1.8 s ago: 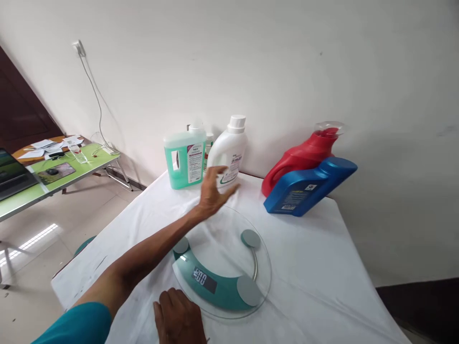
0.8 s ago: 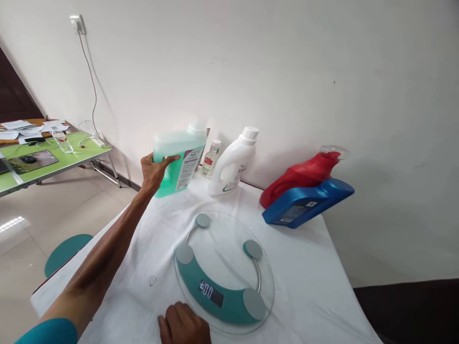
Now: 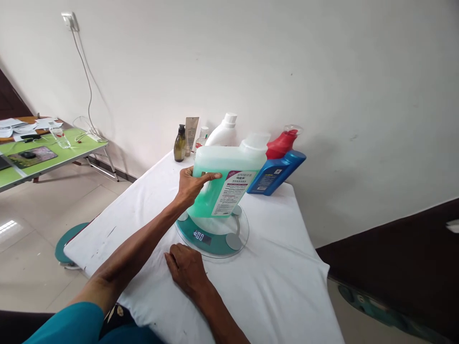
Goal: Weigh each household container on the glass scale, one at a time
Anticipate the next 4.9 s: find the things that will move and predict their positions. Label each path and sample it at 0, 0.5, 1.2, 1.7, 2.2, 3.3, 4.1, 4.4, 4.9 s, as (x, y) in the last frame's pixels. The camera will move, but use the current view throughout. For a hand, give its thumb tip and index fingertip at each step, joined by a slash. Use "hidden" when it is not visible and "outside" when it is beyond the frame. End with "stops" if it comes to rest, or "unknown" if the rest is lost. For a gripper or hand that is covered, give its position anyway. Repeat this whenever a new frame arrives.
left hand: (222, 173)/(199, 181) (212, 174)/(202, 177) (175, 174)/(173, 188) (177, 177)/(174, 189) (177, 180)/(173, 190) stops

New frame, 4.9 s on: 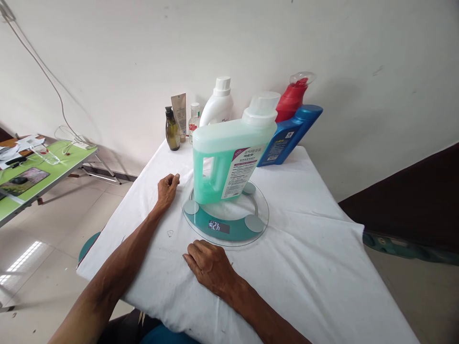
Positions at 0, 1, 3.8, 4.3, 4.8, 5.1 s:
dark olive pump bottle: (172, 130) (172, 130) (172, 130) (172, 130) (168, 138) (188, 146)
left hand: (179, 175)/(177, 186) (179, 175)/(177, 187) (219, 121)/(206, 119) (183, 122)/(165, 118) (179, 132)/(171, 131) (203, 144)/(195, 139)

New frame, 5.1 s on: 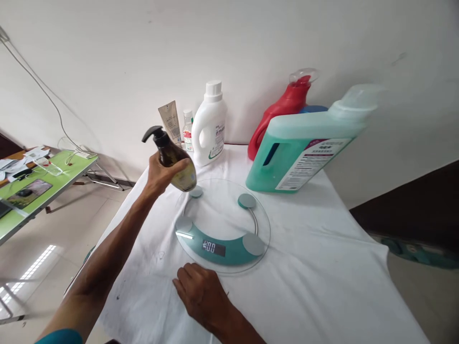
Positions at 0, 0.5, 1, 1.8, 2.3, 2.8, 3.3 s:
dark olive pump bottle: (175, 161) (214, 185) stops
left hand: (189, 161)/(182, 153) (231, 191)/(217, 183) (187, 182)/(193, 177) (163, 182)/(176, 189) (166, 183)/(177, 190) (164, 183)/(177, 190) (209, 202)/(194, 174)

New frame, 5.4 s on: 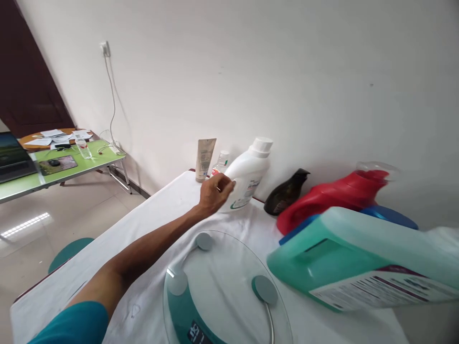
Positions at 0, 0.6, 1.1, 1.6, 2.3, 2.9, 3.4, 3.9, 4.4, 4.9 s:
small clear bottle with white cap and red-green label: (219, 164) (220, 167) (195, 187) (236, 255) (233, 259) stops
left hand: (233, 185)/(230, 188) (229, 176)/(218, 170) (208, 204)/(199, 186) (250, 297)/(237, 259) (173, 220)/(177, 228) (179, 224)/(180, 231) (181, 229)/(180, 232) (181, 232)/(180, 235) (181, 230)/(178, 227) (194, 245)/(192, 237)

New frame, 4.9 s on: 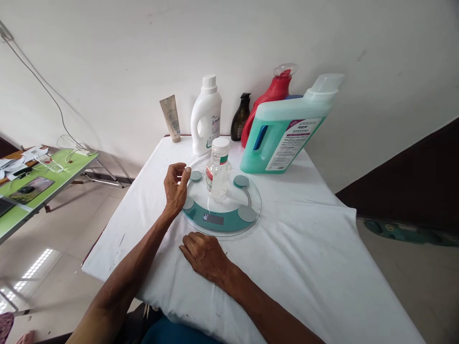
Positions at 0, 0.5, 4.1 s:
beige squeeze tube: (171, 118) (171, 118) (160, 126)
left hand: (189, 168)/(186, 168) (196, 172)/(190, 169) (172, 135)/(168, 133)

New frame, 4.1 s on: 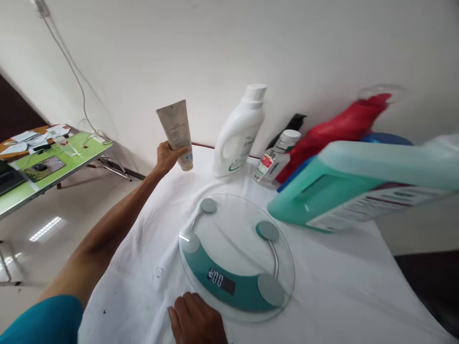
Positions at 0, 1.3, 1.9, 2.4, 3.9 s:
beige squeeze tube: (177, 135) (252, 205) stops
left hand: (190, 148)/(185, 144) (178, 191)/(185, 199) (185, 196)/(188, 204) (184, 196)/(187, 205) (183, 197)/(183, 202)

